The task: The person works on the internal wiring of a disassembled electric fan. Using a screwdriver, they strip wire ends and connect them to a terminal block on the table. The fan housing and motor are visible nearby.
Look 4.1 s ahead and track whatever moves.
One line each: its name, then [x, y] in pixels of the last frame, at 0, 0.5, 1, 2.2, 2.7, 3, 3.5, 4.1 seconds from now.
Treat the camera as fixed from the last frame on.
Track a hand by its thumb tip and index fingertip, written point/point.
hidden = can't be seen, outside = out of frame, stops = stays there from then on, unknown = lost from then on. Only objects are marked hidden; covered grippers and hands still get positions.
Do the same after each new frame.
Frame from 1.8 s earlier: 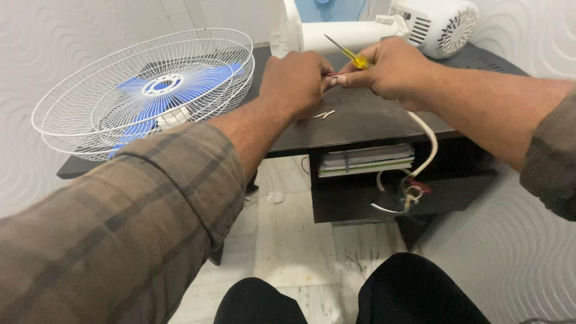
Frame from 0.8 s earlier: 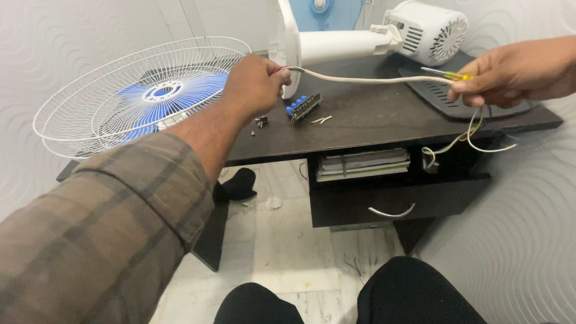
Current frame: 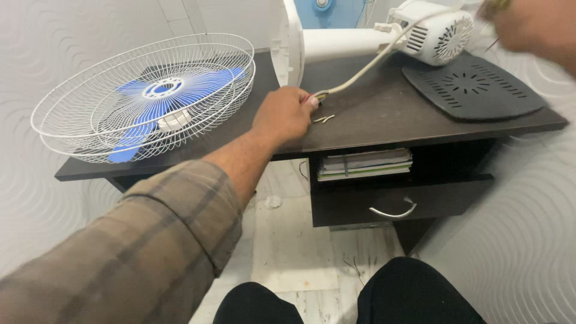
white multi-wire cable: [396, 40] [402, 79] [401, 81] [403, 87] [407, 88] [407, 87] [405, 89] [412, 95]
yellow-handled screwdriver: [451, 78] [447, 82] [454, 81] [507, 69] [458, 83] [427, 92] [374, 108] [369, 111]
left hand: [315, 102]/[312, 109] [318, 115]/[320, 113] [315, 118]/[319, 112] [317, 123]/[322, 116] [319, 123]/[324, 117] [320, 123]/[325, 117] [325, 130]/[331, 122] [328, 134]/[329, 119]
right hand: [492, 36]/[500, 32] [444, 93]/[447, 87] [441, 94]/[451, 85] [498, 108]/[512, 72] [523, 63]/[531, 59] [446, 68]/[456, 69] [360, 127]/[358, 112] [357, 131]/[360, 126]

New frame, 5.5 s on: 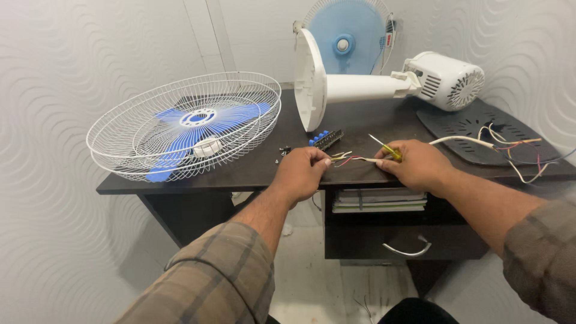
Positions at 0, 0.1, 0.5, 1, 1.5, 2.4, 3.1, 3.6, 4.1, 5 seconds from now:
white multi-wire cable: [437, 141] [439, 143] [436, 144] [437, 136] [449, 147] [434, 147] [434, 147] [438, 148] stops
yellow-handled screwdriver: [390, 149] [391, 149] [389, 150] [390, 149] [399, 152] [376, 148] [377, 145] [379, 143] [384, 138] [380, 142]
left hand: [329, 162]/[329, 163] [330, 161]/[328, 164] [333, 157]/[331, 166] [333, 161]/[331, 167] [340, 158]/[344, 166] [340, 166]/[341, 165] [346, 160]/[344, 166] [344, 159]/[344, 161] [344, 149]/[335, 164] [358, 155]/[355, 163]
right hand: [379, 166]/[382, 163] [379, 165]/[381, 161] [374, 166]/[375, 163] [380, 160]/[383, 155] [390, 164]/[398, 159] [363, 163]/[361, 162] [362, 156]/[363, 164] [365, 155]/[366, 159] [370, 151]/[375, 156] [365, 156]/[368, 159]

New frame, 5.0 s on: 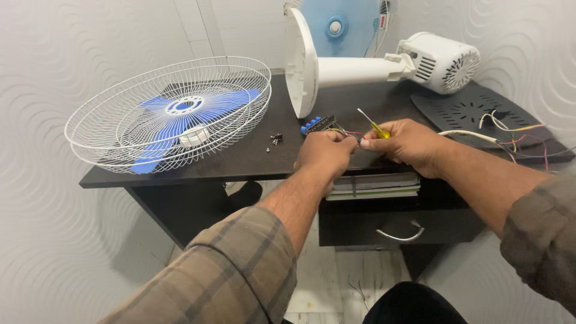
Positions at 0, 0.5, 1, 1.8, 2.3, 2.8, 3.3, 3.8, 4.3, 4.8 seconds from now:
white multi-wire cable: [443, 133] [441, 131] [439, 128] [437, 127] [441, 131] [446, 132] [447, 132] [443, 133] [434, 120] [441, 123]
yellow-handled screwdriver: [378, 129] [375, 127] [378, 127] [376, 135] [380, 124] [383, 124] [390, 116] [384, 123] stops
left hand: [356, 143]/[353, 151] [350, 136]/[353, 150] [344, 135]/[346, 144] [356, 132]/[353, 132] [336, 134]/[342, 145] [348, 136]/[347, 144] [346, 139]/[343, 143] [344, 138]/[341, 142] [345, 138]/[343, 144] [346, 141]/[346, 144]
right hand: [363, 143]/[366, 147] [365, 138]/[369, 144] [365, 136]/[373, 148] [363, 147]/[359, 153] [368, 135]/[374, 142] [367, 144]/[373, 142] [376, 128]/[372, 131] [363, 137]/[369, 141] [364, 140]/[374, 133] [369, 138]/[366, 137]

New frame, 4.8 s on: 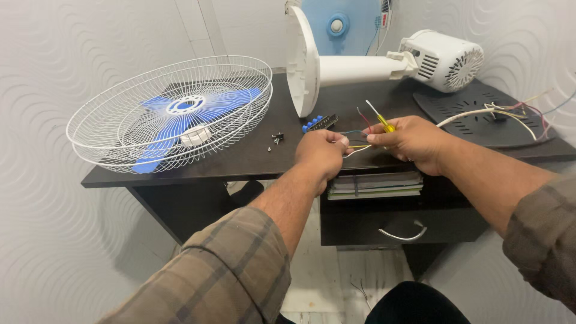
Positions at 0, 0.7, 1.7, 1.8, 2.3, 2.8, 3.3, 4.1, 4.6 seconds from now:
white multi-wire cable: [443, 122] [448, 131] stops
yellow-handled screwdriver: [383, 121] [386, 120] [390, 118] [389, 121] [395, 120] [392, 125] [387, 128] [381, 134] [386, 126]
left hand: [348, 141]/[347, 144] [348, 144]/[340, 139] [347, 145]/[340, 141] [345, 144]/[339, 139] [342, 141]/[340, 139] [342, 138]/[342, 137] [359, 120]/[354, 134] [359, 129]/[361, 138] [357, 128]/[359, 138]
right hand: [370, 138]/[367, 137] [369, 133]/[371, 138] [373, 131]/[375, 134] [372, 136]/[374, 137] [379, 141]/[382, 134] [376, 147]/[370, 134] [375, 151]/[367, 135] [372, 151]/[365, 149] [373, 147]/[369, 141]

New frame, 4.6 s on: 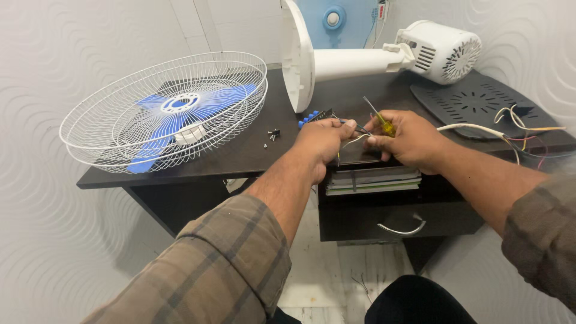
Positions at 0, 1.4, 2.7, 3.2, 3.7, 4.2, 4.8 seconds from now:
white multi-wire cable: [444, 128] [453, 128] [443, 149] [417, 159] [418, 156] stops
yellow-handled screwdriver: [383, 121] [391, 117] [385, 124] [391, 116] [391, 115] [391, 112] [386, 117]
left hand: [353, 124]/[355, 133] [346, 127]/[348, 139] [341, 123]/[344, 135] [348, 125]/[344, 132] [338, 129]/[334, 137] [347, 131]/[320, 130] [375, 145]/[357, 124]
right hand: [369, 143]/[365, 136] [380, 136]/[374, 136] [373, 147]/[363, 140] [376, 134]/[373, 131] [375, 131]/[375, 128] [373, 127]/[373, 127] [371, 134]/[371, 131]

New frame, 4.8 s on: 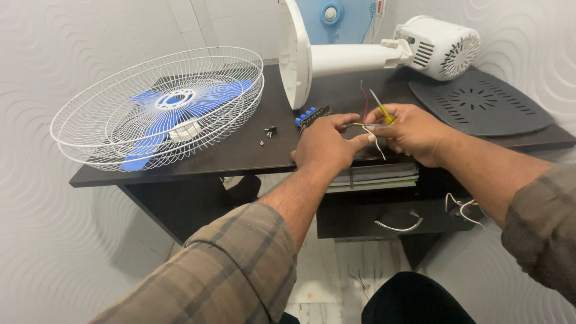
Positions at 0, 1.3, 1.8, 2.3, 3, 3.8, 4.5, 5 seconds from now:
white multi-wire cable: [421, 149] [422, 155] [422, 154] [426, 155] [422, 152] [416, 129] [431, 124] [433, 103]
yellow-handled screwdriver: [385, 112] [380, 120] [384, 119] [384, 124] [385, 116] [418, 116] [499, 116] [540, 51]
left hand: [375, 140]/[356, 120] [353, 125]/[356, 143] [351, 129]/[345, 140] [356, 133]/[333, 132] [365, 138]/[360, 149] [328, 128]/[328, 140] [316, 123]/[321, 132] [324, 128]/[326, 142]
right hand: [370, 129]/[370, 126] [369, 138]/[367, 135] [375, 143]/[368, 137] [375, 146]/[364, 139] [373, 138]/[370, 132] [427, 135]/[420, 121] [483, 145]/[492, 141] [509, 85]/[530, 86]

